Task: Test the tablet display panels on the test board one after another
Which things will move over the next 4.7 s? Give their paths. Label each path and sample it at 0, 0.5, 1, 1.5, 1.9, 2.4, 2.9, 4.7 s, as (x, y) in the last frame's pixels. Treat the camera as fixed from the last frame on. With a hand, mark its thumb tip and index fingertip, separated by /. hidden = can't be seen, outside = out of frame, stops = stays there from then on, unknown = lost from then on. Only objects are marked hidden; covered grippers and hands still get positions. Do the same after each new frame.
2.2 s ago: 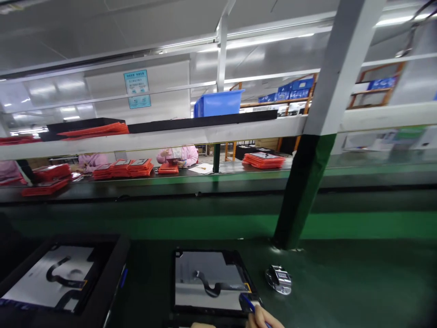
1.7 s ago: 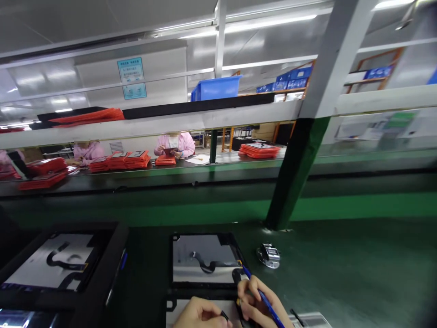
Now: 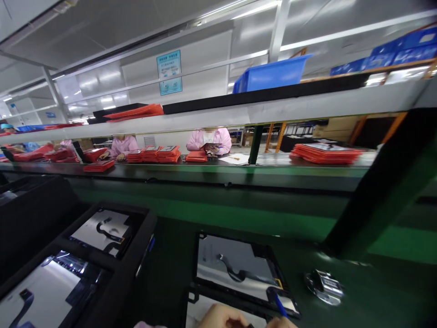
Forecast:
tablet display panel with flex cable: hidden (222, 318) outside outside outside outside outside hidden

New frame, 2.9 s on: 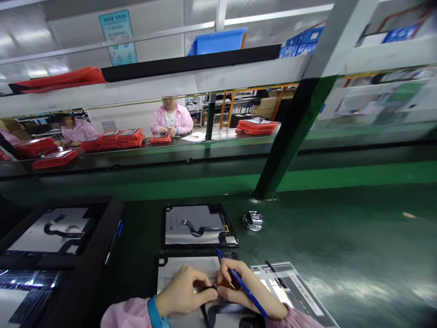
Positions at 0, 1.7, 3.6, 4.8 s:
blue pen: (242, 283) (291, 289) hidden (252, 252)
tablet display panel with flex cable: (201, 295) hidden (195, 259) hidden
right hand: (215, 292)/(233, 283) (271, 274)/(266, 267) unknown

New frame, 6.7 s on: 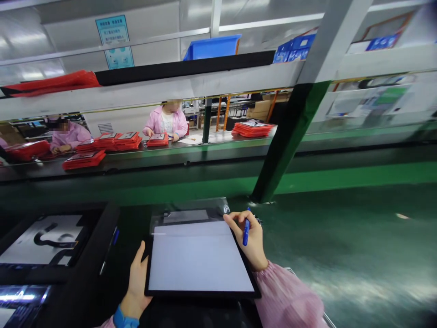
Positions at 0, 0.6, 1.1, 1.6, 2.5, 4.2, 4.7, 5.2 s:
blue pen: (247, 228) (255, 239) (257, 242) (259, 241) (180, 305) (288, 305) outside outside
tablet display panel with flex cable: (199, 260) (205, 267) (203, 269) (203, 267) (191, 255) (195, 268) hidden hidden
clear protective film: (190, 217) (201, 217) (201, 218) (200, 221) (192, 252) (194, 264) hidden hidden
left hand: (150, 243)/(166, 246) (152, 248)/(164, 244) (152, 252)/(164, 246) (152, 248)/(163, 243) (146, 245)/(159, 239) (147, 249)/(153, 241) unknown
right hand: (226, 215)/(242, 224) (236, 221)/(250, 229) (236, 222)/(250, 231) (241, 224)/(250, 229) (178, 286)/(163, 285) (262, 282)/(260, 262) unknown

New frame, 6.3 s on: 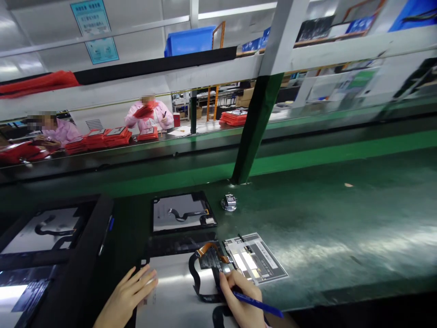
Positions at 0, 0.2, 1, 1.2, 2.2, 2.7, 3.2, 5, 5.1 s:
blue pen: (257, 303) (257, 303) (222, 271) (225, 274) (227, 207) (228, 179) (199, 174) (244, 277) (235, 275)
tablet display panel with flex cable: (183, 292) (183, 292) (183, 292) (183, 292) (178, 218) (176, 181) (165, 173) (150, 182) (150, 182)
tablet display panel with flex cable: (181, 244) (181, 244) (181, 244) (181, 244) (181, 244) (181, 244) (181, 244) (186, 286) (188, 287)
left hand: (133, 286)/(160, 280) (130, 286)/(160, 279) (203, 278)/(202, 283) (204, 279)/(204, 285) (159, 267)/(163, 246) (150, 230)/(151, 232) (153, 237)/(152, 240) (153, 327)/(168, 314) outside/(172, 318)
right hand: (222, 273)/(233, 297) (221, 272)/(232, 296) (213, 264)/(206, 269) (218, 269)/(211, 271) unknown

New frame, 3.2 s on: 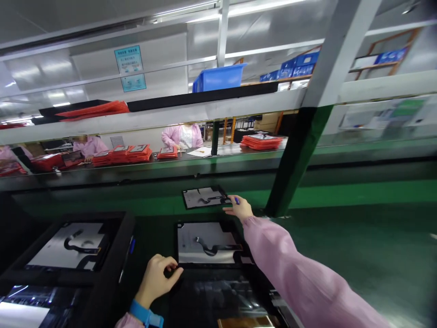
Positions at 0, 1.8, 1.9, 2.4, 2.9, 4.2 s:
blue pen: (237, 200) outside outside outside outside outside
tablet display panel with flex cable: (206, 197) (199, 208) stops
tablet display panel with flex cable: (217, 299) outside outside outside stops
left hand: (180, 269)/(178, 272) outside outside outside (238, 312)/(231, 321) outside
right hand: (249, 262)/(243, 250) (279, 309)/(269, 302) (267, 310)/(259, 310) outside (247, 307)/(249, 309) (244, 323)/(244, 321)

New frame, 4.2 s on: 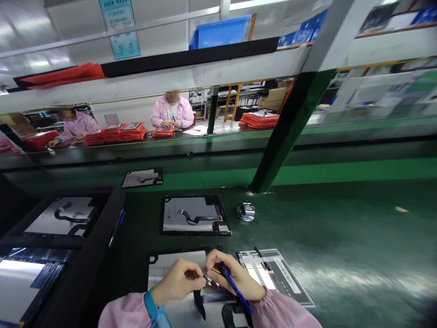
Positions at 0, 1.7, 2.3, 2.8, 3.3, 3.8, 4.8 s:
blue pen: (236, 289) (280, 278) (237, 268) (235, 268) (234, 268) (235, 265) hidden
tablet display panel with flex cable: (195, 290) (190, 242) (187, 242) (189, 242) (188, 241) (188, 240) (192, 233)
left hand: (206, 282)/(198, 286) (145, 234)/(146, 226) (143, 242)/(146, 226) (160, 243)/(150, 225) (161, 243)/(149, 224) (162, 242)/(153, 227) (153, 220)/(150, 207)
right hand: (207, 272)/(209, 271) (263, 257)/(257, 254) (222, 246)/(229, 253) (216, 254)/(224, 253) (216, 254)/(225, 253) (221, 254)/(225, 251) unknown

